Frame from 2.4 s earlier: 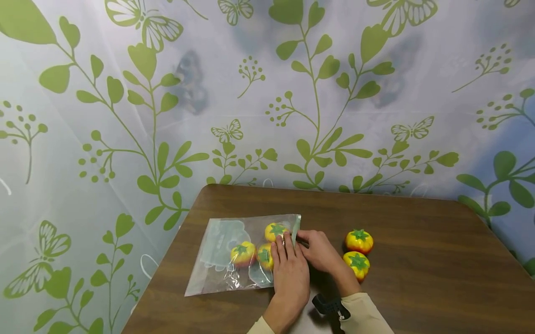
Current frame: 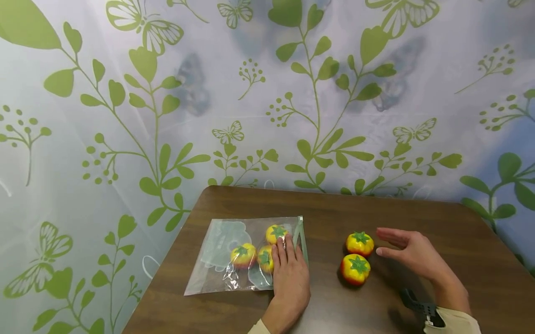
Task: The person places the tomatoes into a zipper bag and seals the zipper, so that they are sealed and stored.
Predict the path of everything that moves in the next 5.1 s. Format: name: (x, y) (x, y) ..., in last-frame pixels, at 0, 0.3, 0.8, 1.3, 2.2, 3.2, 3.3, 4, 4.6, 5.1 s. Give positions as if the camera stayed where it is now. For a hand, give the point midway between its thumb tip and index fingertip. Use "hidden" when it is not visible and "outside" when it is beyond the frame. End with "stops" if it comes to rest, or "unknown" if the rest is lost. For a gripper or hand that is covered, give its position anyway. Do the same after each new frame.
yellow-red tomato: (359, 245) (359, 245) (360, 245) (359, 243) (329, 238) (293, 246) (289, 246) (277, 250) stops
right hand: (381, 241) (378, 244) (372, 245) (371, 243) (338, 237) (301, 249) (300, 249) (296, 248) (325, 239) (361, 241)

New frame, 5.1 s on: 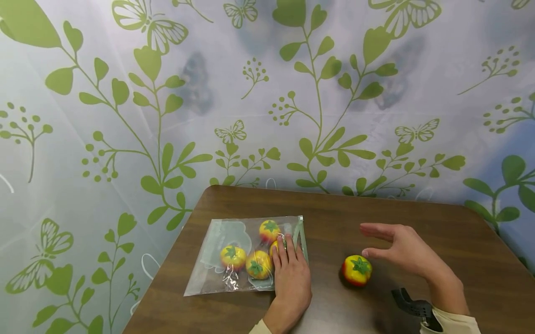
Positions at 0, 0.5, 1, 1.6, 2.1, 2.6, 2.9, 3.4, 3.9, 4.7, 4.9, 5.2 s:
yellow-red tomato: (356, 270) (356, 270) (355, 268) (341, 246) (318, 245) (308, 244) (301, 247) (290, 249) (275, 252) (283, 252) stops
left hand: (304, 261) (304, 261) (304, 262) (304, 261) (305, 263) (305, 262) (306, 260) (304, 261) (305, 260) (300, 230) (296, 218) (294, 214)
right hand: (364, 242) (367, 262) (364, 268) (348, 246) (327, 246) (315, 246) (308, 249) (302, 251) (303, 249) (337, 283) (328, 294) (317, 302)

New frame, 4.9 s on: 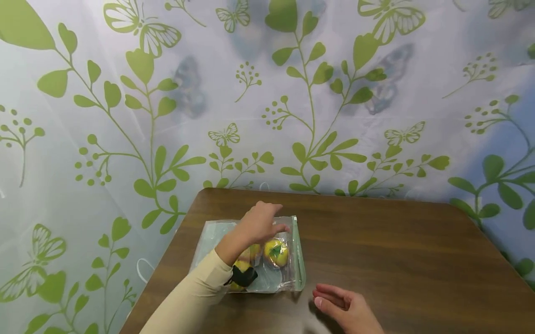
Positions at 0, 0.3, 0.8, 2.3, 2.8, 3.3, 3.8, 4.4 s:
clear zipper bag: (247, 256) (247, 256) (249, 256) (286, 268) (284, 267) (286, 268) stops
yellow-red tomato: (251, 249) (251, 249) (251, 249) (274, 266) stops
yellow-red tomato: (276, 252) (276, 252) (276, 252) (308, 264) (307, 272) (308, 273) (309, 275) (309, 277)
left hand: (289, 219) (287, 215) (292, 217) (287, 207) (291, 207) stops
right hand: (321, 293) (311, 301) (287, 292) (351, 229) (296, 203) (294, 206) (315, 223) (348, 254)

